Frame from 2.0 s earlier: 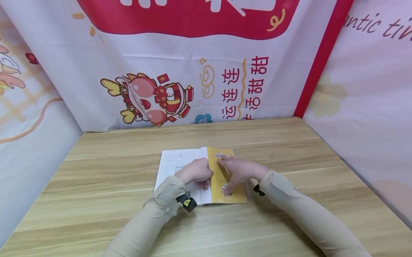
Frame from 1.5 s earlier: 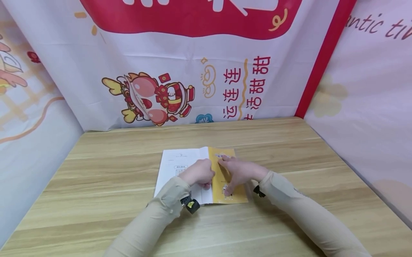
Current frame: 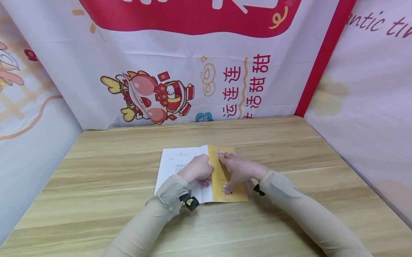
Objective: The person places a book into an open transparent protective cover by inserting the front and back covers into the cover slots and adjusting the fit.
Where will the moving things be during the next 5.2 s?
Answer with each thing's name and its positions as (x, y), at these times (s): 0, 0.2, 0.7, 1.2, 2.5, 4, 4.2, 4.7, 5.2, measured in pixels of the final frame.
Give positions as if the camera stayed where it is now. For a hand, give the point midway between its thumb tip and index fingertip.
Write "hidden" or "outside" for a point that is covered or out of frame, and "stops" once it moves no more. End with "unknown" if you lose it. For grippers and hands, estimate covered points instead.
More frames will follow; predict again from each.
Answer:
left hand: (209, 169) (210, 170) (209, 170) (210, 171) (213, 178) (211, 169) (211, 170) (211, 170) (211, 166)

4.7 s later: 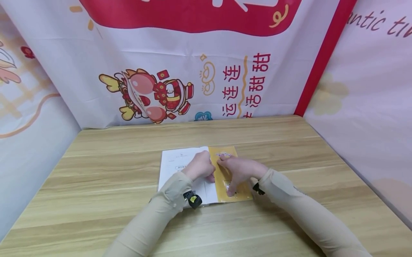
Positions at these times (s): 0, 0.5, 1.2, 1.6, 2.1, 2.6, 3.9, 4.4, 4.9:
transparent plastic book cover: (231, 174) (231, 174) (231, 174) (232, 173) (232, 173) (232, 172) (233, 169) (232, 166) (231, 164)
right hand: (219, 176) (219, 174) (217, 176) (217, 176) (216, 174) (216, 175) (231, 148) (236, 148) (234, 147)

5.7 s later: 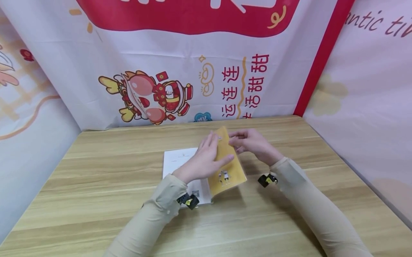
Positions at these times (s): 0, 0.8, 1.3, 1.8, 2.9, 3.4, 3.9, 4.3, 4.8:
yellow paperback book: (203, 171) (196, 172) (190, 173) (187, 175) stops
transparent plastic book cover: (224, 163) (214, 165) (203, 168) (191, 173) (187, 175) stops
left hand: (222, 143) (215, 141) (205, 140) (197, 145) (178, 166) (178, 177) (178, 180) (177, 179) (170, 164)
right hand: (225, 140) (215, 136) (212, 140) (209, 144) (210, 146) (209, 149) (209, 151) (208, 154) (207, 158)

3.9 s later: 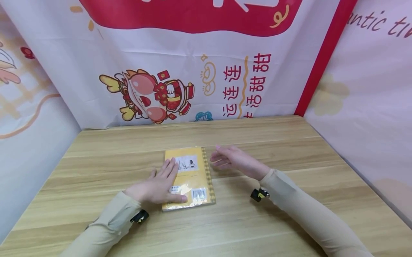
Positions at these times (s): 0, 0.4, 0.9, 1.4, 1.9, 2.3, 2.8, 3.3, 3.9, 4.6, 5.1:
yellow paperback book: (188, 176) (188, 177) (188, 177) (188, 176) (186, 176) (185, 176) (187, 180) (193, 173) (198, 166) (199, 156) (197, 155)
transparent plastic book cover: (188, 176) (188, 177) (188, 177) (188, 176) (186, 176) (185, 176) (187, 180) (193, 173) (198, 166) (199, 156) (197, 155)
left hand: (180, 180) (179, 179) (172, 164) (171, 165) (172, 166) (173, 167) (178, 171) (177, 165) (176, 160) (173, 152) (175, 153)
right hand: (211, 151) (210, 154) (209, 158) (210, 158) (211, 155) (210, 157) (201, 167) (206, 160) (211, 156) (215, 139) (212, 140)

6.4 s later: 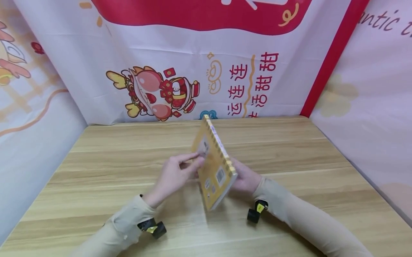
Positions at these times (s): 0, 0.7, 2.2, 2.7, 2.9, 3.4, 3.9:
yellow paperback book: (213, 163) (200, 167) (209, 166) (210, 170) (209, 173) stops
transparent plastic book cover: (213, 163) (200, 167) (209, 166) (210, 170) (209, 173) stops
left hand: (200, 157) (194, 152) (189, 158) (187, 165) (184, 164) (188, 166) (187, 166)
right hand: (213, 156) (203, 162) (217, 152) (224, 161) (221, 161) (222, 162) (223, 165)

